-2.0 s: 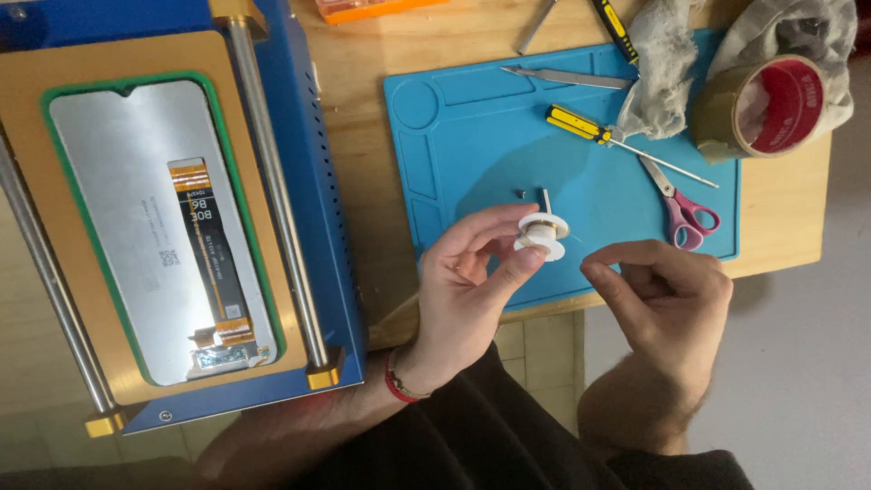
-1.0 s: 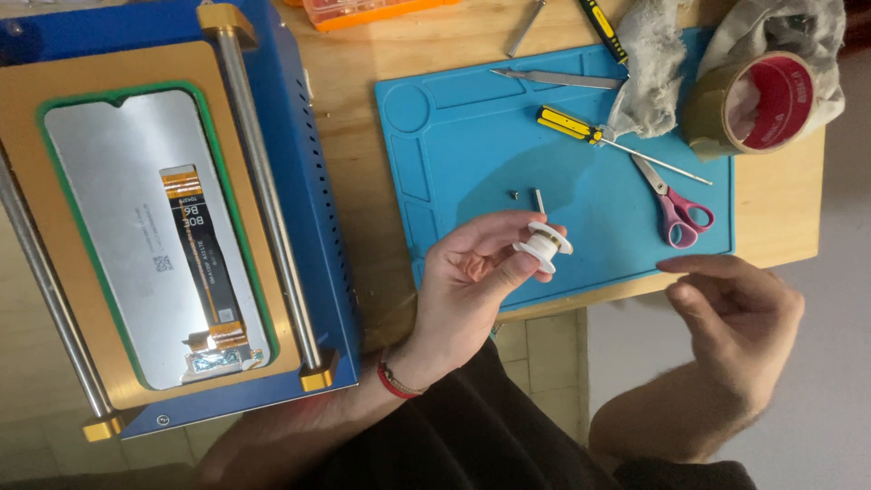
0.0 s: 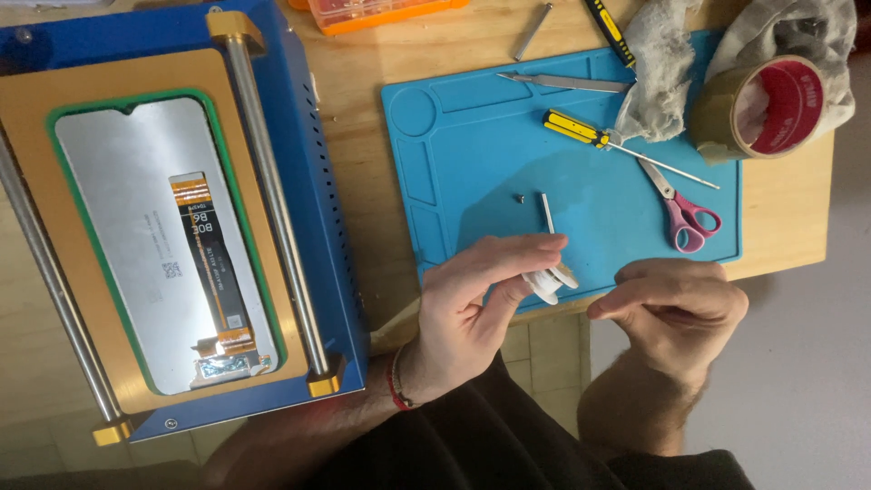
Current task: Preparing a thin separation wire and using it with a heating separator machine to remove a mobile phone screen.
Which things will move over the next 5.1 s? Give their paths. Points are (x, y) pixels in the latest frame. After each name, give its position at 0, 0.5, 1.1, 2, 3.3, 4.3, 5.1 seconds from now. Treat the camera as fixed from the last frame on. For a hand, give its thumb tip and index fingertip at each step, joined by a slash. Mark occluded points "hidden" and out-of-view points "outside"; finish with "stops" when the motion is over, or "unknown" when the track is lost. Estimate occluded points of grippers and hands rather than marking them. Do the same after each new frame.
small white wire spool: (550, 280) (550, 284) (561, 292) (553, 289) (541, 258) (553, 265) (544, 268)
left hand: (531, 277)/(553, 260) (543, 280)/(563, 260) (534, 274)/(563, 281) (530, 276)/(559, 293) (543, 274)/(539, 240) (568, 286)/(545, 251) (552, 282)/(536, 256)
right hand: (600, 312)/(600, 302) (581, 302)/(583, 286) (585, 303)/(605, 291) (613, 272)/(625, 266) (637, 299)/(640, 263) (571, 318)/(596, 281) (569, 281)/(566, 281)

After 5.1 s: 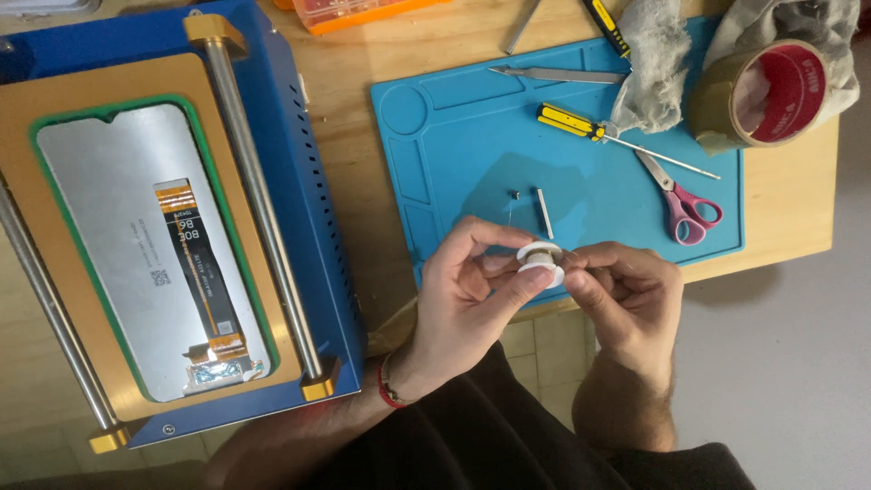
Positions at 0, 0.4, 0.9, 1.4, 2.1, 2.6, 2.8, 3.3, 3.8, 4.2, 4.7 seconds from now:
small white wire spool: (540, 264) (543, 256) (547, 251) (575, 253) (618, 234) (605, 229) (578, 244) (539, 243) (510, 225) stops
left hand: (549, 278)/(532, 252) (547, 268)/(549, 226) (552, 266)/(549, 222) (515, 250)/(542, 218) (490, 232)/(521, 216) (538, 266)/(512, 232) (563, 272)/(560, 215) (542, 260)/(526, 220) (500, 242)/(495, 205) stops
right hand: (567, 276)/(564, 276) (570, 271)/(571, 273) (577, 269)/(566, 222) (588, 266)/(590, 248) (636, 249)/(627, 229) (617, 244)/(618, 223) (588, 259)/(594, 238) (592, 272)/(591, 257) (712, 282)/(686, 283) (792, 277)/(757, 286) (795, 274)/(763, 295)

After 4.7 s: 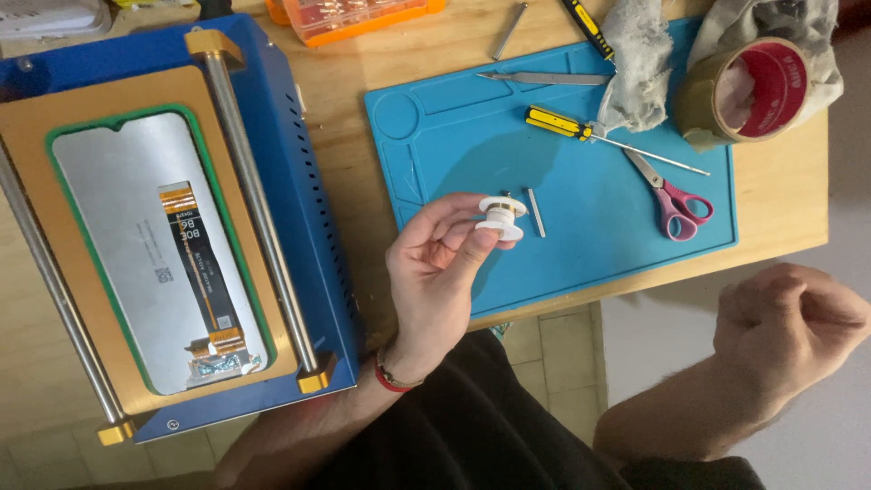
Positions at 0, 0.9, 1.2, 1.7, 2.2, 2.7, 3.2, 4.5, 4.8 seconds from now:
small white wire spool: (501, 218) (552, 252) (525, 233) (516, 232) (525, 244) (532, 246) (525, 237) (531, 263) (489, 256)
left hand: (495, 239)/(490, 206) (549, 266)/(542, 237) (528, 251)/(517, 223) (520, 249)/(510, 218) (529, 257)/(523, 231) (528, 252)/(536, 233) (523, 249)/(524, 225) (544, 274)/(514, 280) (496, 259)/(483, 248)
right hand: (790, 266)/(760, 288) (855, 256)/(819, 285) (846, 238)/(806, 255) (839, 205)/(805, 226) outside/(844, 264) (851, 397)/(792, 364) outside/(833, 385) (623, 318)/(625, 318) (664, 260)/(678, 264)

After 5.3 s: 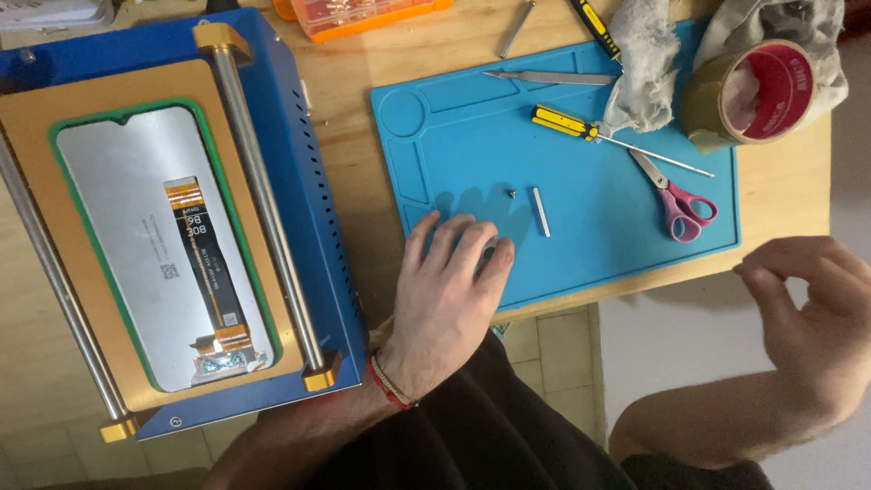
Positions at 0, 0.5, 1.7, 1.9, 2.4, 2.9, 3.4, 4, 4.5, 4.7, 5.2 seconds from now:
thin separation wire: hidden hidden hidden hidden (503, 382) (567, 380) (650, 378) (588, 376) hidden hidden hidden
left hand: (499, 251)/(506, 243) (505, 256)/(520, 241) (518, 265)/(533, 273) (515, 271)/(525, 286) (532, 299)/(523, 231) (568, 290)/(564, 264) (524, 260)/(526, 268) (529, 282)/(531, 283) (559, 288)/(551, 252) (548, 254)/(549, 253) (520, 230)/(525, 240)

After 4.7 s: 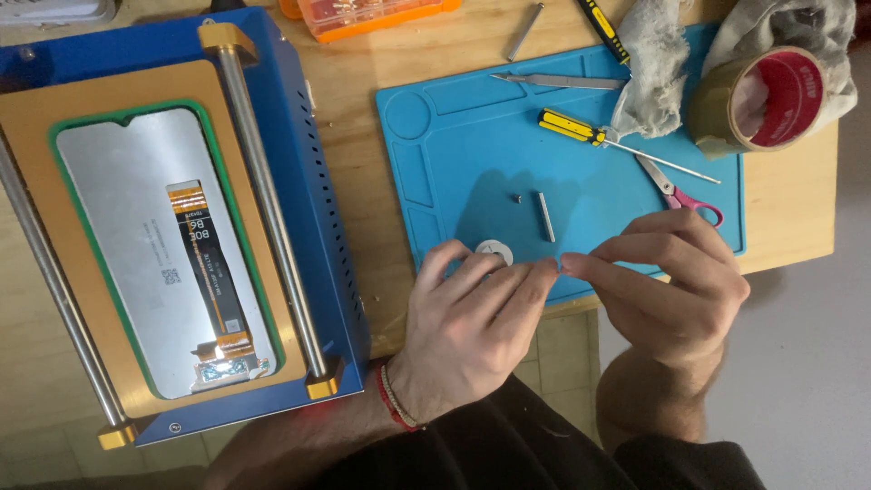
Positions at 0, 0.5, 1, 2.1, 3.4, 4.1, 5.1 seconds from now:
left hand: (549, 267)/(551, 266) (521, 241)/(526, 251) (521, 240)/(529, 241) (518, 250)/(534, 270) (560, 309)/(554, 317) (540, 275)/(540, 283) (527, 264)/(529, 274)
right hand: (575, 246)/(569, 260) (562, 244)/(565, 228) (543, 230)/(545, 237) (566, 271)/(553, 263) (571, 301)/(555, 295) (564, 269)/(565, 266) (576, 298)/(567, 289)

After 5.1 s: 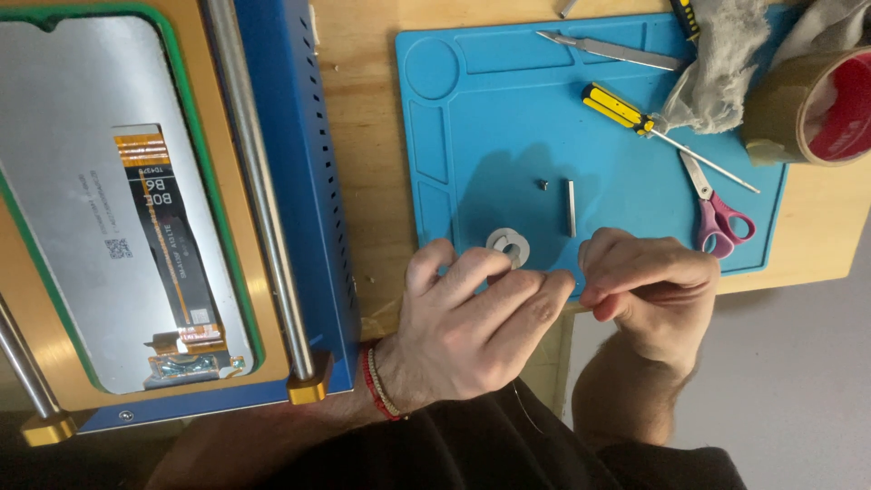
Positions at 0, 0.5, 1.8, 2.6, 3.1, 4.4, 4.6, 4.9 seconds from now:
short metal rod handle: (570, 208) (570, 208) (570, 208) (570, 208) (570, 208) (577, 208) (577, 209) (612, 264)
thin separation wire: (525, 408) (535, 416) hidden hidden (546, 442) (590, 398) (569, 259) (582, 265)
left hand: (564, 273)/(561, 284) (562, 277)/(561, 289) (556, 273)/(559, 280) (558, 273)/(555, 281) (571, 266)/(556, 267) (537, 245)/(548, 251) (540, 239)/(540, 260) (541, 242)/(540, 263)
right hand: (606, 314)/(593, 299) (598, 292)/(588, 268) (590, 295)/(578, 277) (579, 266)/(574, 268) (584, 263)/(575, 266) (583, 202)/(579, 205) (583, 202)/(580, 206) (621, 259)/(609, 249)

